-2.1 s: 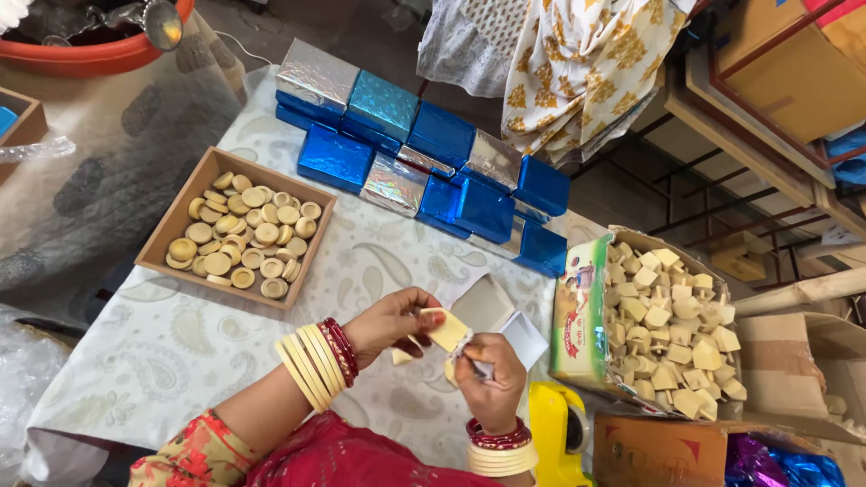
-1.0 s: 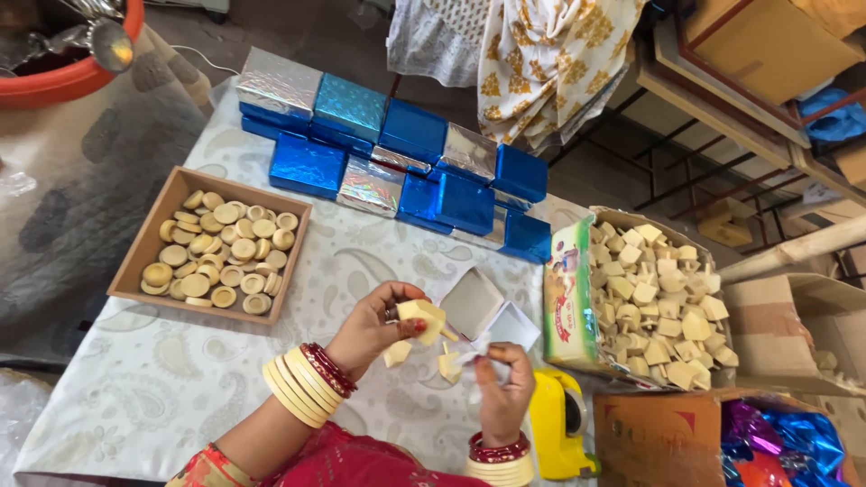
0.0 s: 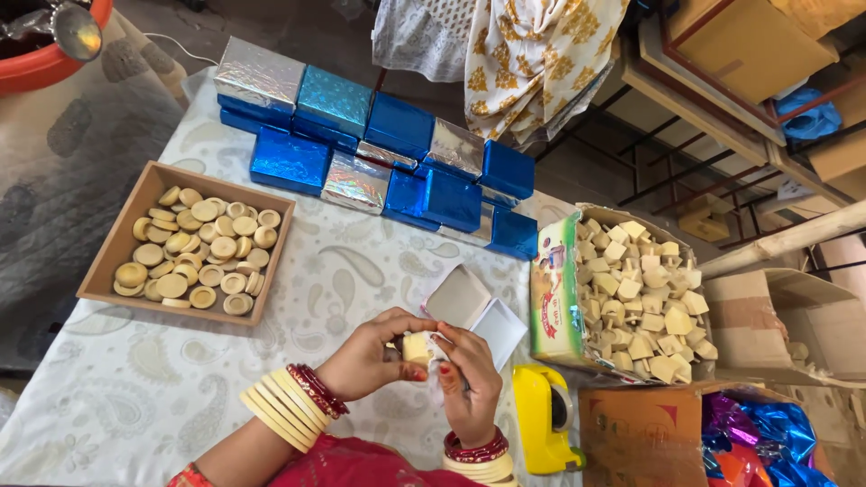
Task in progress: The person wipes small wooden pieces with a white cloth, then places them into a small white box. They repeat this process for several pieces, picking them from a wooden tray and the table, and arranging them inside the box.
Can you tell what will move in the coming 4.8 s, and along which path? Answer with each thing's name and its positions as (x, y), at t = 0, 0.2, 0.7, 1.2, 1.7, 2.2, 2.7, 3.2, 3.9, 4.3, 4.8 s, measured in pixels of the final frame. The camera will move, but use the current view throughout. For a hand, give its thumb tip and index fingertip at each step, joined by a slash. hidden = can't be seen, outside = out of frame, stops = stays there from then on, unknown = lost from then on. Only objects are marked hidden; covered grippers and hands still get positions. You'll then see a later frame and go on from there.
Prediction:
white cloth: (438, 352) (457, 357) (457, 367) (466, 338) (455, 356) (432, 432) stops
wooden spinning top: (417, 348) (417, 337) (435, 346) (442, 358) (425, 354) (387, 351) (402, 367) (516, 342) (499, 337) stops
wooden spinning top: (427, 375) (427, 375) hidden hidden hidden (443, 370) (418, 388) (460, 375) (503, 362) (493, 363) (487, 369)
left hand: (425, 376)/(437, 328) (419, 359)/(428, 312) (428, 372)/(435, 331) (443, 379)/(432, 344) (435, 368)/(427, 324) (387, 360)/(381, 334) (397, 378)/(398, 358) (371, 353)/(356, 326) stops
right hand: (440, 359)/(439, 337) (463, 359)/(462, 351) (451, 365)/(457, 350) (471, 352)/(463, 335) (459, 360)/(452, 348) (438, 391)/(454, 366) (408, 387)/(413, 358) (510, 340)/(524, 344) (512, 338)/(509, 343) (496, 373)/(499, 341) (494, 372)/(499, 350)

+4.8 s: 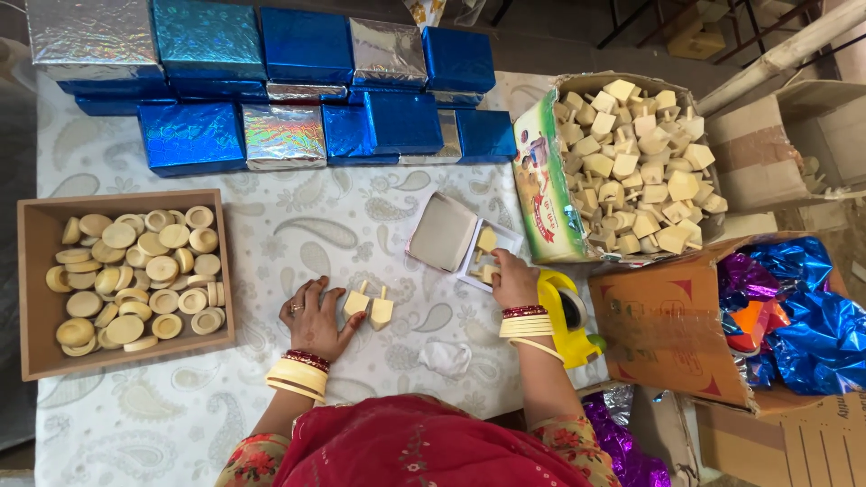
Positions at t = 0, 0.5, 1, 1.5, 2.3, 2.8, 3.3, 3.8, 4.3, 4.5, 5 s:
white cloth: (445, 357) (445, 357) (445, 357) (445, 357) (442, 343) (375, 327) (395, 308) (413, 311) (395, 311) (398, 336) (394, 332)
wooden spinning top: (382, 310) (382, 310) (382, 310) (382, 310) (382, 310) (386, 309) (390, 308) (397, 309) (392, 316) (390, 318) (362, 326)
wooden spinning top: (356, 303) (356, 303) (356, 303) (356, 303) (346, 299) (341, 303) stops
left hand: (362, 314)/(340, 291) (366, 311)/(344, 289) (367, 318)/(344, 294) (372, 320)/(343, 290) (354, 314)/(338, 294) (351, 315)/(333, 295) (352, 313)/(331, 292) (357, 321)/(331, 291) (357, 321)/(332, 292) (372, 339)/(349, 302) (377, 350)/(364, 315)
right hand: (493, 278)/(492, 254) (491, 281)/(490, 257) (491, 277)/(495, 260) (495, 274)/(504, 256) (449, 345)/(448, 336) (383, 322)/(379, 306) (390, 323)/(387, 292) (421, 311)/(413, 294) (393, 328)/(383, 299) (391, 333)/(401, 296) (400, 338)/(396, 315)

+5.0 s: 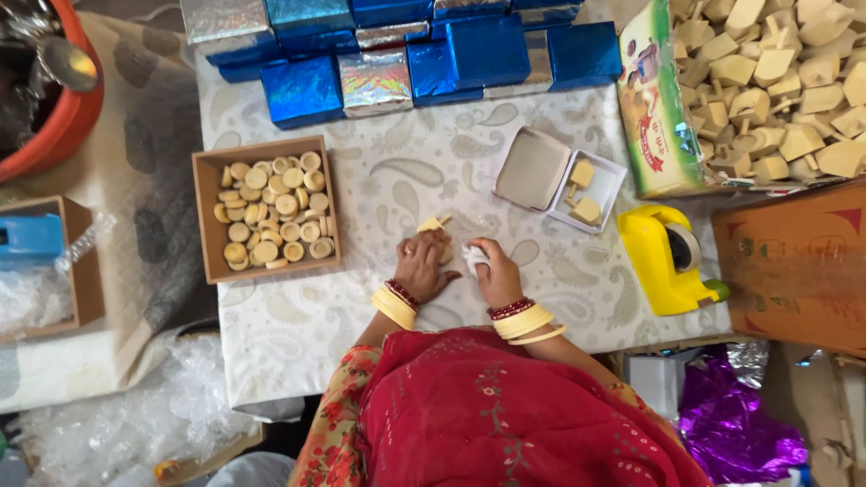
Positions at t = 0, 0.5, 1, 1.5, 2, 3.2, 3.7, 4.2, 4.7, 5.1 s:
white cloth: (475, 257) (418, 257) (484, 253) (415, 259) (393, 255) (399, 271) (429, 264) (451, 273) stops
wooden spinning top: (445, 250) (439, 254) (433, 258) hidden hidden hidden (419, 265) stops
left hand: (459, 274)/(446, 238) (412, 269)/(410, 247) (416, 270)/(415, 251) (407, 263)/(407, 255) (402, 264)/(403, 252) (407, 273)/(401, 252) (407, 259)/(393, 247) (428, 291)/(421, 293) (370, 281)/(362, 267) (368, 291)/(362, 268)
right hand: (481, 263)/(477, 240) (433, 287)/(413, 269) (500, 268)/(481, 256) (426, 275)/(414, 264) (415, 273)/(401, 262) (416, 280)/(403, 265) (444, 271)/(439, 268) (496, 261)/(496, 256) (562, 290)/(576, 282) (552, 264)/(558, 258)

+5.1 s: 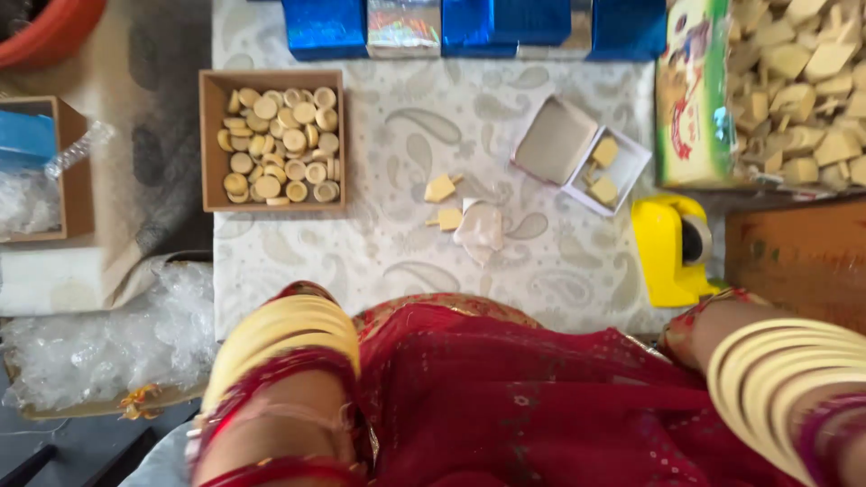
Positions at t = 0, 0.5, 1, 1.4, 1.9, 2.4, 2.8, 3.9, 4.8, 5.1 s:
white cloth: (479, 230) (479, 230) (479, 230) (485, 239) (447, 225) (474, 234) (456, 239) (477, 245) (479, 224) (458, 219)
wooden spinning top: (448, 219) (448, 219) (448, 219) (448, 219) (452, 222) (455, 224) (458, 229) (466, 243) (468, 226) (466, 224)
left hand: (401, 239)/(397, 216) (368, 275)/(363, 255) (408, 263)/(398, 233) (455, 226)/(463, 188) (438, 239)/(441, 214) (446, 239)/(438, 237) (439, 242)/(442, 237) (454, 248)/(453, 247) (446, 233)/(447, 228) (448, 238)/(446, 232)
right hand: (578, 246)/(585, 240) (581, 190)/(592, 176) (587, 192)/(600, 173) (488, 257)/(490, 220) (470, 246)/(451, 230) (488, 244)/(475, 237) (462, 255)/(454, 232) (488, 257)/(476, 239) (489, 236)/(483, 223) (478, 238)/(454, 226)

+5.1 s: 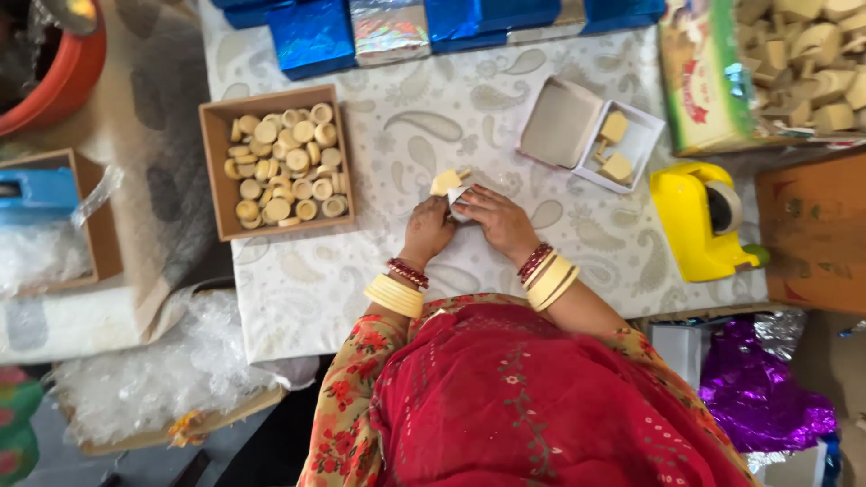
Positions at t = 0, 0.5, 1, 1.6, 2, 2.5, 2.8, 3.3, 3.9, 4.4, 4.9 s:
white cloth: (457, 199) (460, 200) (492, 185) (478, 39) outside outside outside (454, 39) (459, 78) (482, 57) (464, 79)
wooden spinning top: (465, 203) (469, 202) (472, 202) (470, 7) outside (429, 9) (439, 27) (440, 85) (443, 96) (466, 79) (453, 86)
left hand: (451, 218)/(449, 212) (445, 216)/(450, 209) (448, 215)/(456, 213) outside outside outside outside (403, 37)/(426, 27) (412, 45)/(439, 22) (449, 67)/(454, 38) (466, 83)/(457, 31)
right hand: (481, 216)/(455, 206) (469, 213)/(464, 196) (504, 197)/(498, 191) outside outside (418, 10)/outside outside (454, 68)/(456, 46) (460, 77)/(445, 43) (488, 64)/(482, 43) (475, 83)/(471, 51)

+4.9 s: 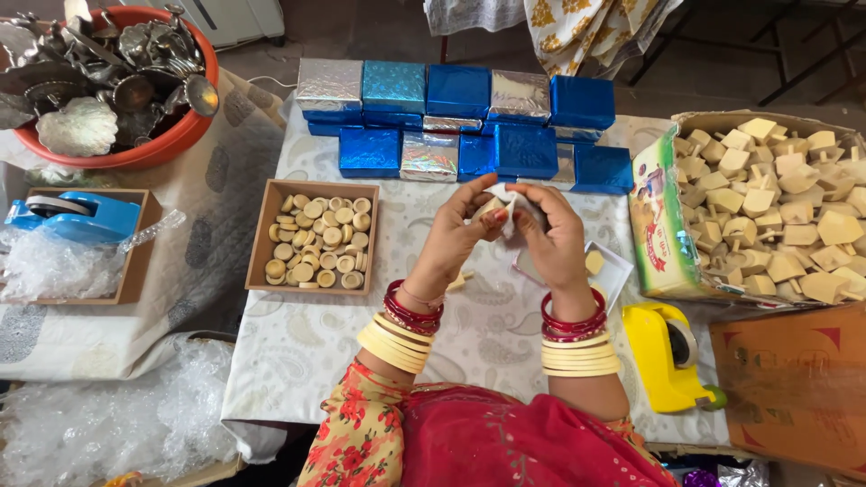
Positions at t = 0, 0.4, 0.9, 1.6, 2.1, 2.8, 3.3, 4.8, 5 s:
white cloth: (506, 206) (526, 207) (558, 210) (552, 210) (553, 225) (544, 223) (542, 215) (538, 215) (534, 221)
wooden spinning top: (490, 212) (498, 201) (527, 205) (526, 198) (523, 213) (518, 209) (514, 207) stops
left hand: (500, 212)/(496, 180) (520, 213)/(500, 176) (538, 227)/(523, 168) (511, 198)/(509, 184) (514, 220)/(515, 199) (512, 213)/(512, 186) (511, 210)/(495, 157) (510, 231)/(496, 175) (511, 233)/(507, 190)
right hand: (514, 209)/(513, 190) (529, 208)/(525, 199) (556, 209)/(562, 197) (554, 207)/(562, 205) (554, 221)/(563, 218) (547, 218)/(559, 212) (544, 216)/(545, 207) (540, 218)/(543, 206) (534, 221)/(537, 209)

